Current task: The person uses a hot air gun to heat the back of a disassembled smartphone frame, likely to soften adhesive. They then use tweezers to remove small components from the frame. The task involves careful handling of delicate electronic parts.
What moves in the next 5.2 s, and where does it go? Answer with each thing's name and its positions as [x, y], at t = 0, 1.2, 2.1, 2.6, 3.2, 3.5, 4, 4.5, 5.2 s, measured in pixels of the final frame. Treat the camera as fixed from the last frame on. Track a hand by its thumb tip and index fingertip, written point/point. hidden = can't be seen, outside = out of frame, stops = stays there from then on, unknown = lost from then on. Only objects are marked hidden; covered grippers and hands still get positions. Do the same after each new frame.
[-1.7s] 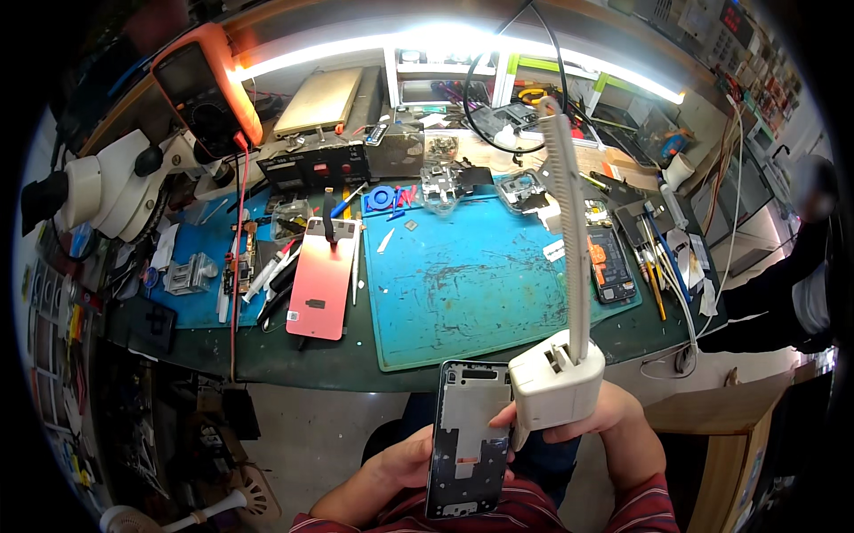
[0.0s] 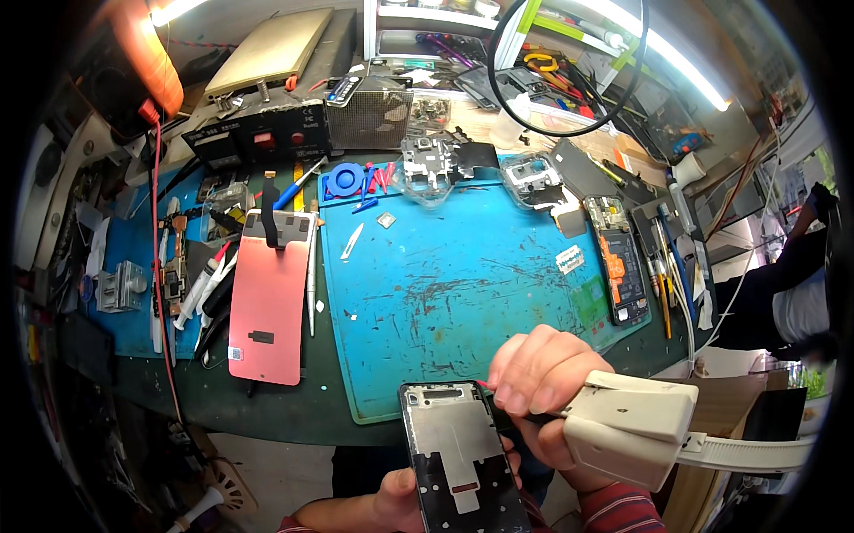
black and silver smartphone frame: [460, 456] [469, 458] [478, 458] [484, 458] [488, 459] stops
cream glue dispenser gun with red tip: [627, 426] [624, 430] [627, 438] [631, 441] [639, 448] [641, 449] [646, 454] [647, 459] [649, 464]
left hand: [413, 476]/[498, 445] [441, 494]/[506, 448] [458, 497]/[510, 447] [470, 490]/[517, 441] [482, 488]/[517, 425] [483, 487]/[519, 425] [482, 483]/[513, 431] [480, 484]/[511, 432] [475, 483]/[509, 439]
right hand: [540, 455]/[544, 404] [540, 455]/[544, 413] [534, 457]/[545, 421] [546, 463]/[550, 423] [555, 471]/[560, 431] [556, 469]/[561, 435] [560, 475]/[566, 442] [565, 477]/[570, 447] [562, 483]/[569, 455]

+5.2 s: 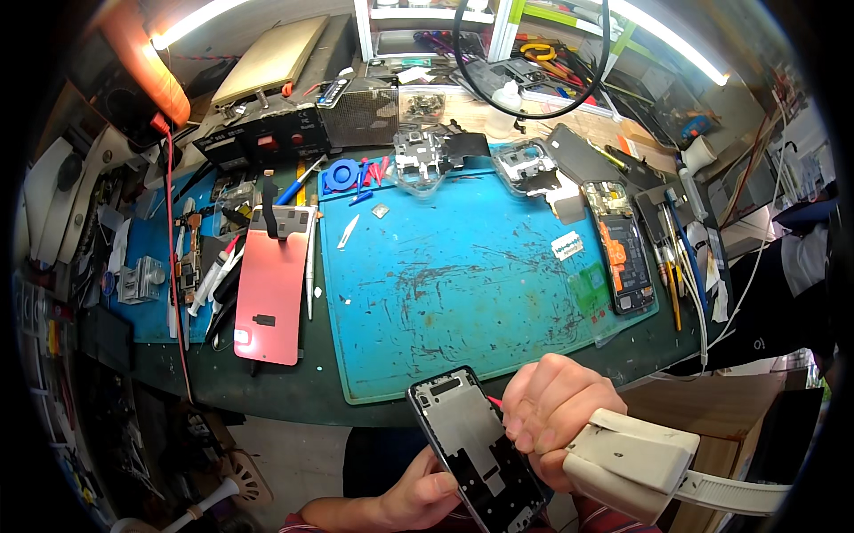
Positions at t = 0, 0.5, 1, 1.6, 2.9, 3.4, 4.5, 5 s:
cream glue dispenser gun with red tip: [631, 462] [635, 467] [635, 465] [652, 448] [635, 450] [636, 451] [640, 457] [642, 457]
left hand: [454, 468]/[502, 429] [459, 468]/[501, 435] [449, 469]/[501, 427] [445, 457]/[492, 420] [461, 468]/[489, 426] [460, 464]/[490, 425] [454, 465]/[490, 428] [472, 474]/[506, 423]
right hand: [531, 473]/[547, 445] [541, 482]/[552, 449] [550, 473]/[559, 446] [575, 466]/[574, 426] [554, 475]/[546, 440] [549, 472]/[550, 442] [554, 480]/[553, 447] [559, 478]/[556, 451]

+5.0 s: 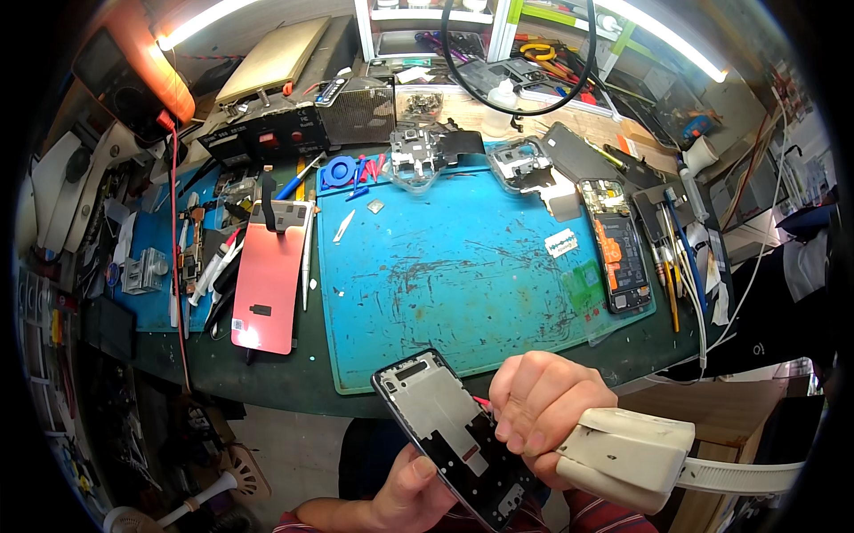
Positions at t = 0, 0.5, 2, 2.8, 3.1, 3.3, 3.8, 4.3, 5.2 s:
black and silver smartphone frame: [455, 434] [455, 434] [456, 436] [455, 436] [453, 435] [441, 449] [421, 375] stops
cream glue dispenser gun with red tip: [626, 457] [629, 466] [637, 478] [643, 484] [651, 468] [674, 458] [713, 421] [684, 432] [676, 434]
left hand: [451, 465]/[494, 418] [455, 455]/[493, 419] [447, 456]/[501, 423] [430, 458]/[491, 420] [427, 456]/[484, 414] [417, 488]/[470, 412] [385, 410]/[440, 327] stops
right hand: [537, 474]/[537, 446] [540, 487]/[542, 453] [554, 500]/[555, 466] [561, 508]/[559, 477] [578, 487]/[571, 458] [597, 467]/[629, 401] [606, 432]/[638, 387] [584, 458]/[585, 402] [567, 453]/[569, 404]

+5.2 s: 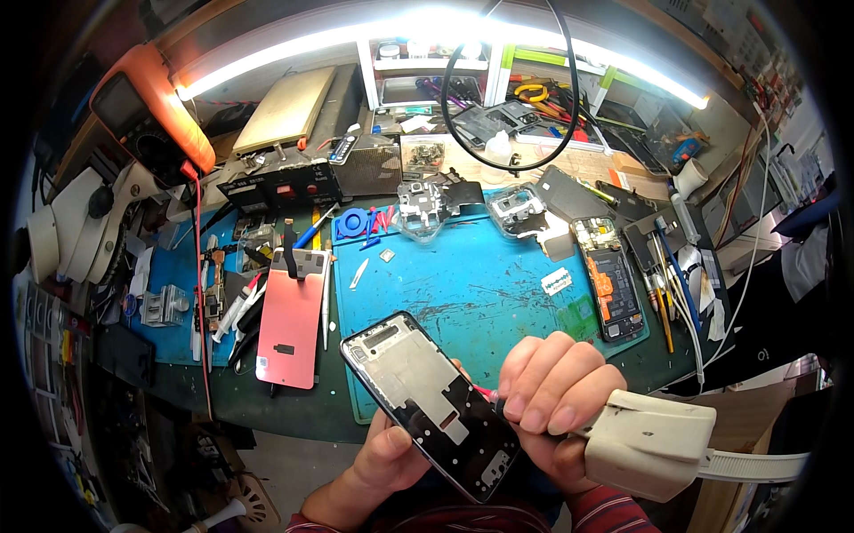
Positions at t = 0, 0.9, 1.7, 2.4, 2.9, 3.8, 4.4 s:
cream glue dispenser gun with red tip: [649, 444] [649, 445] [651, 447] [654, 448] [657, 451] [663, 456] [664, 460]
right hand: [555, 462]/[556, 423] [552, 456]/[558, 431] [548, 459]/[558, 438] [565, 474]/[565, 442] [569, 478]/[569, 446] [587, 483]/[578, 452] [589, 486]/[580, 455]

